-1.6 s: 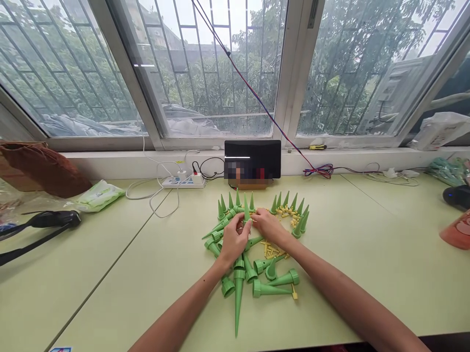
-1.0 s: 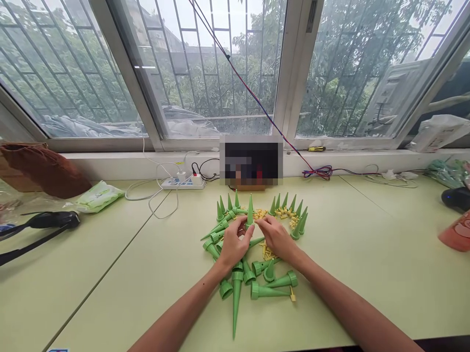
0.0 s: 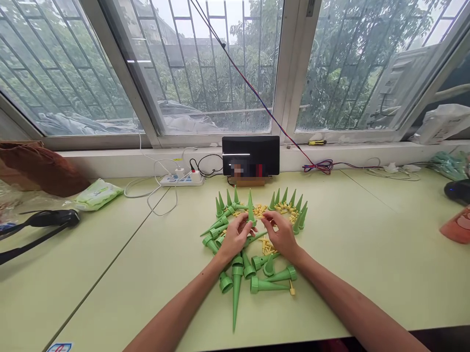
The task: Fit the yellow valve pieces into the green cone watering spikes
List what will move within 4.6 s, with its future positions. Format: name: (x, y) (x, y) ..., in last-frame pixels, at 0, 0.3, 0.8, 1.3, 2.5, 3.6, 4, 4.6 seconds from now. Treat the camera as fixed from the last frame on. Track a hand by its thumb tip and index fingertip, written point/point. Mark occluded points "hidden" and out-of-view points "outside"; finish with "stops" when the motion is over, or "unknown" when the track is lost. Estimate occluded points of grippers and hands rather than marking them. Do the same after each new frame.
green cone watering spike: (250, 209) (251, 209) (251, 210) (252, 214) (254, 215) (252, 224) (253, 226) (253, 218)
left hand: (255, 222)/(258, 218) (255, 222)/(258, 217) (256, 223)/(259, 217) (256, 225)/(258, 217) (254, 224)/(256, 215) (249, 217)/(248, 232) (252, 218)/(250, 231) (252, 221)/(255, 220)

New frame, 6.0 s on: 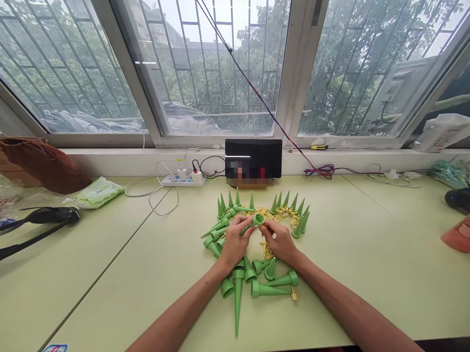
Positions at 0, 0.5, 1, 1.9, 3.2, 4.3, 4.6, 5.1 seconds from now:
left hand: (255, 226)/(259, 217) (250, 221)/(252, 217) (250, 220)/(253, 222) (254, 226)/(259, 217) (257, 224)/(261, 225) (257, 227)/(259, 219) (253, 221)/(259, 222) (248, 218)/(256, 222)

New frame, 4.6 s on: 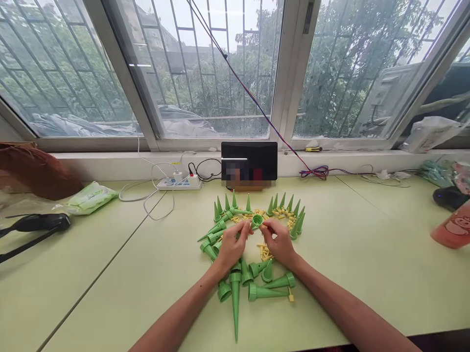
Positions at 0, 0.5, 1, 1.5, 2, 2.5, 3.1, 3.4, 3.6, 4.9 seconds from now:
green cone watering spike: (256, 222) (253, 227) (253, 231) (254, 227) (258, 219) (257, 224) (254, 228) (255, 230) (255, 230) (252, 227)
left hand: (250, 224)/(256, 224) (245, 221)/(253, 225) (252, 226)/(254, 230) (253, 228)/(256, 221) (254, 230)/(258, 216) (254, 229)/(260, 219) (250, 223)/(245, 240) (253, 225)/(247, 239) stops

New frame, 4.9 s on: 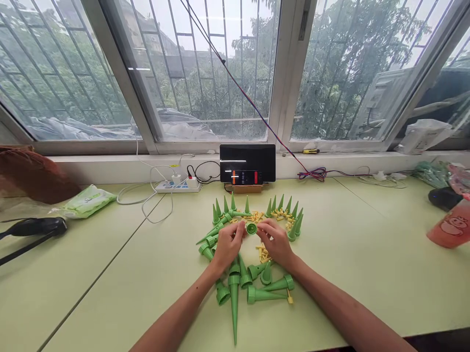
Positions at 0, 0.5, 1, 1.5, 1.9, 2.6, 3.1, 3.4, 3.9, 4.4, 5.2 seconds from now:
left hand: (244, 222)/(245, 238) (248, 223)/(243, 242) (250, 225)/(250, 235) (249, 223)/(250, 229) (250, 224)/(253, 229) (252, 229)/(255, 220) (245, 221)/(246, 223) (246, 220)/(245, 243) (251, 224)/(248, 243) (254, 231)/(249, 238) (253, 230)/(249, 237)

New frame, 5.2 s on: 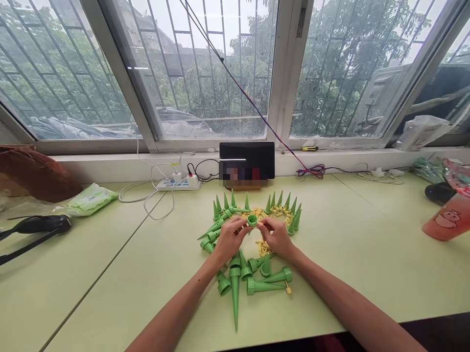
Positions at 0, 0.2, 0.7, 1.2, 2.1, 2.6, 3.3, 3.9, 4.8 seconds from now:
green cone watering spike: (252, 221) (252, 221) (252, 219) (251, 219) (253, 218) (257, 213) (250, 221) (250, 226) (250, 220)
small yellow valve piece: (258, 224) (258, 223) (259, 221) (257, 220) (260, 217) (263, 212) (256, 221) stops
yellow valve piece with round cap: (289, 289) (289, 289) (289, 289) (289, 289) (295, 326) (297, 331) stops
green cone watering spike: (235, 291) (235, 291) (235, 291) (235, 285) (235, 274) (234, 270) stops
green cone watering spike: (262, 286) (262, 286) (262, 286) (264, 284) (261, 256) (260, 256) (255, 255) stops
green cone watering spike: (280, 277) (280, 277) (280, 277) (280, 277) (279, 261) stops
green cone watering spike: (265, 267) (265, 267) (265, 267) (265, 267) (270, 245) stops
green cone watering spike: (256, 263) (256, 263) (256, 263) (256, 263) (260, 243) stops
left hand: (253, 225)/(249, 232) (252, 225)/(249, 232) (252, 227)/(252, 215) (272, 291)/(266, 245) (262, 257)/(265, 229) (254, 232)/(254, 214) (247, 220)/(250, 215) (250, 225)/(253, 224) (250, 230)/(249, 215)
right hand: (258, 224)/(259, 230) (258, 224)/(258, 228) (259, 220)/(258, 225) (258, 221)/(257, 227) (259, 217)/(259, 224) (263, 212)/(263, 218) (257, 222)/(255, 224) stops

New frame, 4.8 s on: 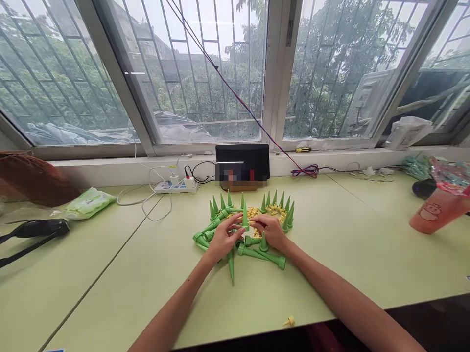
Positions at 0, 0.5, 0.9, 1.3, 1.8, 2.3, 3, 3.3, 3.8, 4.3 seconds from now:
green cone watering spike: (245, 219) (245, 219) (245, 220) (244, 224) (246, 229) (247, 230) (246, 226) (246, 221) (247, 221) (248, 217)
left hand: (246, 228)/(245, 214) (245, 229)/(246, 215) (242, 222)/(243, 219) (242, 220)/(241, 236) (245, 224)/(242, 235) (247, 228)/(244, 228) (246, 229)/(245, 221) (247, 228)/(245, 216) (245, 228)/(247, 216) (238, 219)/(240, 226)
right hand: (250, 223)/(248, 223) (250, 224)/(249, 226) (252, 221)/(249, 222) (251, 224)/(247, 222) (252, 224)/(247, 221) (252, 223)/(248, 221) (252, 222)/(251, 227) (253, 221)/(253, 229) (253, 222)/(256, 233) (257, 219)/(253, 223)

